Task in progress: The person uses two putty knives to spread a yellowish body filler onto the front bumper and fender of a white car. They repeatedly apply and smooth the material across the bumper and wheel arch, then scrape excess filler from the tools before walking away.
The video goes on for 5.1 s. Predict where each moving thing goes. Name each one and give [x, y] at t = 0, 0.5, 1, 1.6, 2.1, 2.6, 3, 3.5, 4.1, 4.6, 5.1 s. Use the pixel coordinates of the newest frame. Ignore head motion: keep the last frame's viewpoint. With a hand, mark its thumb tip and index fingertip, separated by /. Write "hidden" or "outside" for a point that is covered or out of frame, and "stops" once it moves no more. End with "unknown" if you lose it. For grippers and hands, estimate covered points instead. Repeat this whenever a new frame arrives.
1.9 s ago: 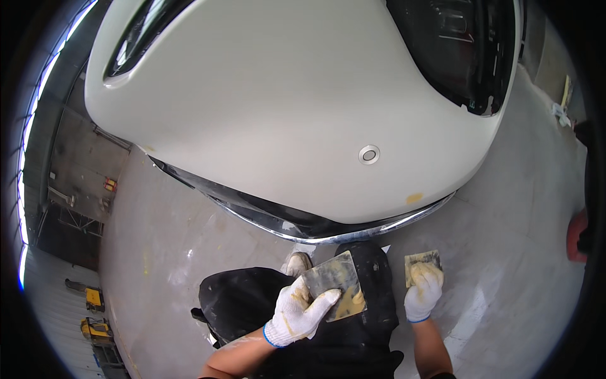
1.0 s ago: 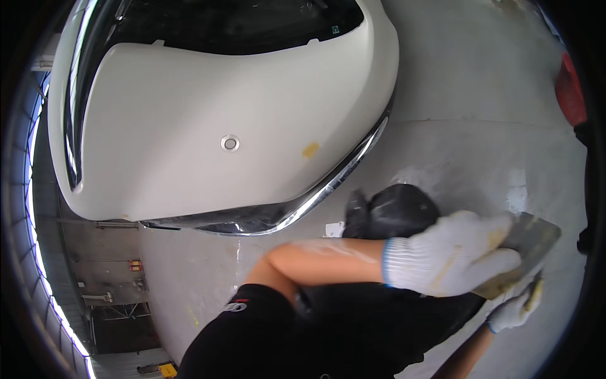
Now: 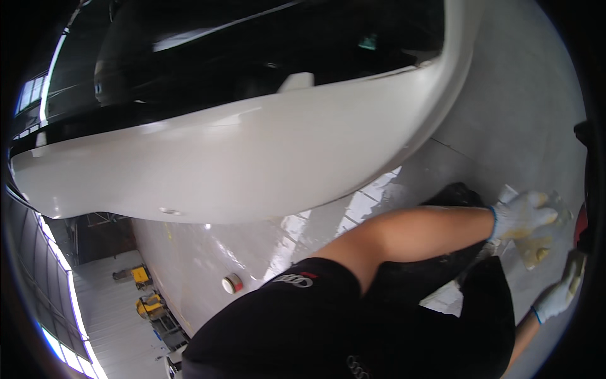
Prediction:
large metal putty knife with a dab of yellow filler: [540, 230] [519, 180] [486, 179] [507, 126] [487, 200] [412, 214] [421, 221] [429, 210] [431, 207] [426, 211] [446, 216]
smaller filler-smeared putty knife: [575, 270] [549, 144] [494, 177] [468, 219] [524, 96] [451, 91] [438, 91] [441, 94] [438, 89] [464, 95] [485, 133]
left hand: [550, 213]/[549, 214] [528, 161]/[521, 158] [483, 152]/[484, 162] [512, 72]/[498, 87] [486, 193]/[476, 187] [412, 225]/[394, 209] [425, 228]/[412, 213] [427, 220]/[411, 192] [427, 218]/[415, 188] [425, 217]/[406, 182] [449, 222]/[436, 203]
right hand: [573, 256]/[580, 244] [548, 145]/[548, 132] [488, 176]/[480, 168] [474, 203]/[469, 199] [521, 114]/[524, 96] [446, 134]/[442, 115] [432, 138]/[422, 117] [429, 136]/[422, 108] [437, 130]/[433, 101] [455, 141]/[453, 120] [487, 143]/[485, 130]

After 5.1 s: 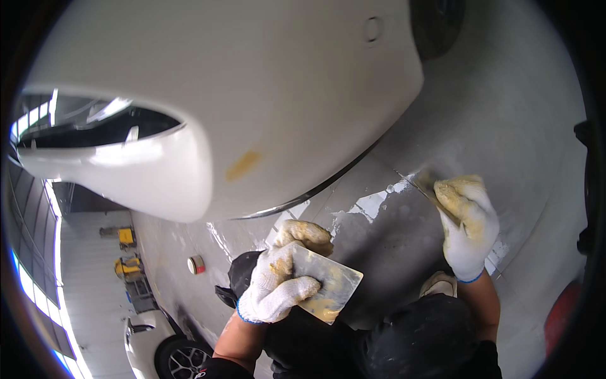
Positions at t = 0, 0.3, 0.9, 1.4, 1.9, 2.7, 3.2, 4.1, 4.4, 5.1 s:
large metal putty knife with a dab of yellow filler: [322, 282] [339, 281] [368, 244] [367, 239] [372, 234] [226, 244] [99, 291] [57, 213] [61, 173] [81, 117]
smaller filler-smeared putty knife: [436, 194] [416, 265] [392, 274] [392, 269] [483, 206] [345, 191] [72, 251] [58, 184] [69, 173] [90, 119]
left hand: [311, 292]/[325, 262] [330, 282]/[347, 267] [372, 233]/[381, 220] [376, 216]/[381, 214] [386, 213]/[387, 214] [199, 237]/[214, 206] [98, 293]/[103, 291] [54, 211]/[59, 211] [62, 171]/[60, 171] [77, 117]/[82, 117]
right hand: [436, 207]/[435, 190] [420, 268]/[413, 264] [400, 257]/[395, 255] [417, 233]/[412, 228] [484, 207]/[479, 199] [344, 188]/[330, 162] [73, 247]/[69, 256] [57, 183]/[58, 183] [68, 169]/[74, 168] [89, 117]/[95, 115]

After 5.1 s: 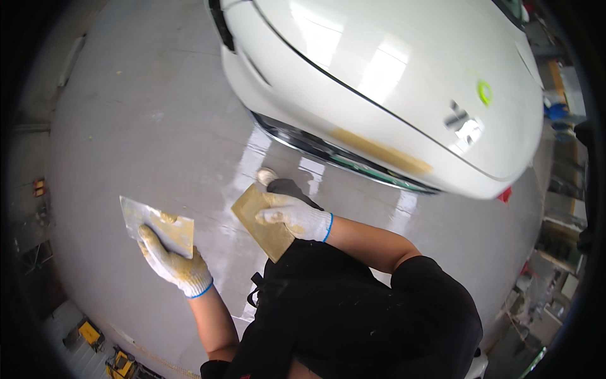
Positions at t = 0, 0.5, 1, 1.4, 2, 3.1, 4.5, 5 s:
large metal putty knife with a dab of yellow filler: [157, 226] [83, 111] [108, 1] outside outside outside outside outside
smaller filler-smeared putty knife: [264, 221] [116, 120] [141, 19] outside outside [192, 31] outside outside
left hand: [141, 232]/[147, 224] [70, 114]/[80, 109] outside outside outside outside outside outside
right hand: [256, 218]/[243, 206] [109, 111]/[109, 117] [140, 15]/[141, 17] outside outside [190, 29]/[192, 35] outside outside

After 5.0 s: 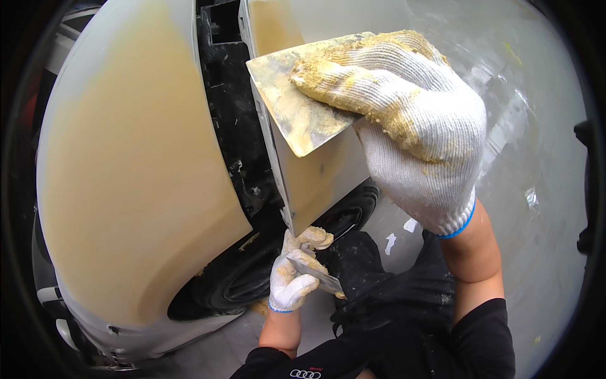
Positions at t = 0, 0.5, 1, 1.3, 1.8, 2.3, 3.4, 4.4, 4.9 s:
large metal putty knife with a dab of yellow filler: [316, 275] [304, 275] [301, 281] [298, 286] [299, 290] [305, 285] [307, 281] [314, 282] [314, 283]
smaller filler-smeared putty knife: [311, 90] [320, 143] [324, 189] [326, 204] [376, 189] [299, 14] [289, 5] [308, 14] [338, 20]
left hand: [313, 280]/[320, 264] [305, 283]/[298, 226] [298, 278]/[296, 236] [293, 276]/[299, 271] [288, 282]/[300, 273] [298, 288]/[293, 226] [301, 288]/[294, 222] [306, 284]/[292, 225] [304, 286]/[292, 227]
right hand: [364, 105]/[329, 84] [363, 161]/[329, 149] [348, 222]/[316, 209] [338, 248]/[309, 229] [397, 188]/[390, 180] [353, 13]/outside outside [359, 38]/[307, 51] [383, 45]/[345, 47]

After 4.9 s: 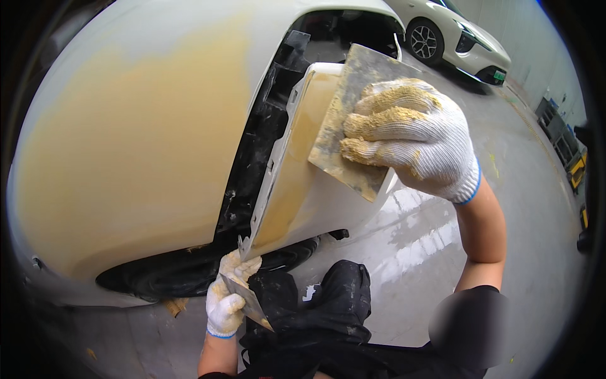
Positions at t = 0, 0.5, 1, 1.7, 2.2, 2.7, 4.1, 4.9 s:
large metal putty knife with a dab of yellow filler: [246, 301] [245, 300] [238, 299] [231, 276] [239, 268] [217, 277] [216, 271] [236, 281]
smaller filler-smeared putty knife: [363, 121] [350, 99] [393, 143] [333, 95] [378, 100] [313, 273] [309, 287] [296, 229]
left hand: [240, 301]/[241, 249] [240, 299]/[238, 249] [231, 297]/[224, 261] [206, 277]/[195, 242] [209, 271]/[205, 241] [197, 284]/[187, 248] [204, 273]/[195, 253] [218, 275]/[237, 268]
right hand: [381, 152]/[356, 147] [372, 129]/[338, 125] [408, 159]/[398, 150] [373, 124]/[348, 100] [390, 126]/[378, 106] [338, 266]/[324, 260] [318, 307]/[302, 297] [308, 247]/[294, 236]

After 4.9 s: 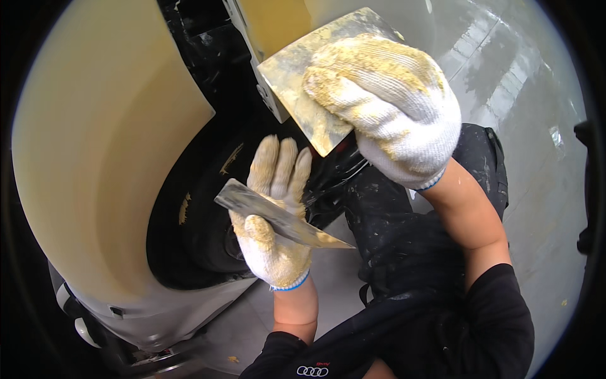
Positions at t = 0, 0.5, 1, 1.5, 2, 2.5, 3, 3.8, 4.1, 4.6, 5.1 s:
large metal putty knife with a dab of yellow filler: [276, 218] [266, 211] [247, 225] [251, 209] [240, 204] [236, 206] [247, 205] [206, 198] [225, 213] [275, 208] [261, 212]
smaller filler-smeared putty knife: [327, 81] [318, 75] [325, 110] [371, 96] [293, 108] [327, 125] [443, 48] [381, 155] outside hidden outside
left hand: [240, 223]/[271, 194] [229, 216]/[269, 202] [245, 169]/[232, 115] [208, 191]/[267, 200] [229, 177]/[248, 188] [230, 183]/[261, 196] [213, 183]/[254, 204] [196, 220]/[165, 184] [183, 239]/[184, 190] [241, 211]/[240, 146] [228, 214]/[243, 136]
right hand: [370, 106]/[325, 89] [364, 93]/[340, 64] [341, 153]/[310, 134] [381, 126]/[368, 98] [378, 144]/[362, 111] [336, 174]/[309, 145] [444, 71]/[443, 42] [401, 222]/[363, 209] outside unknown

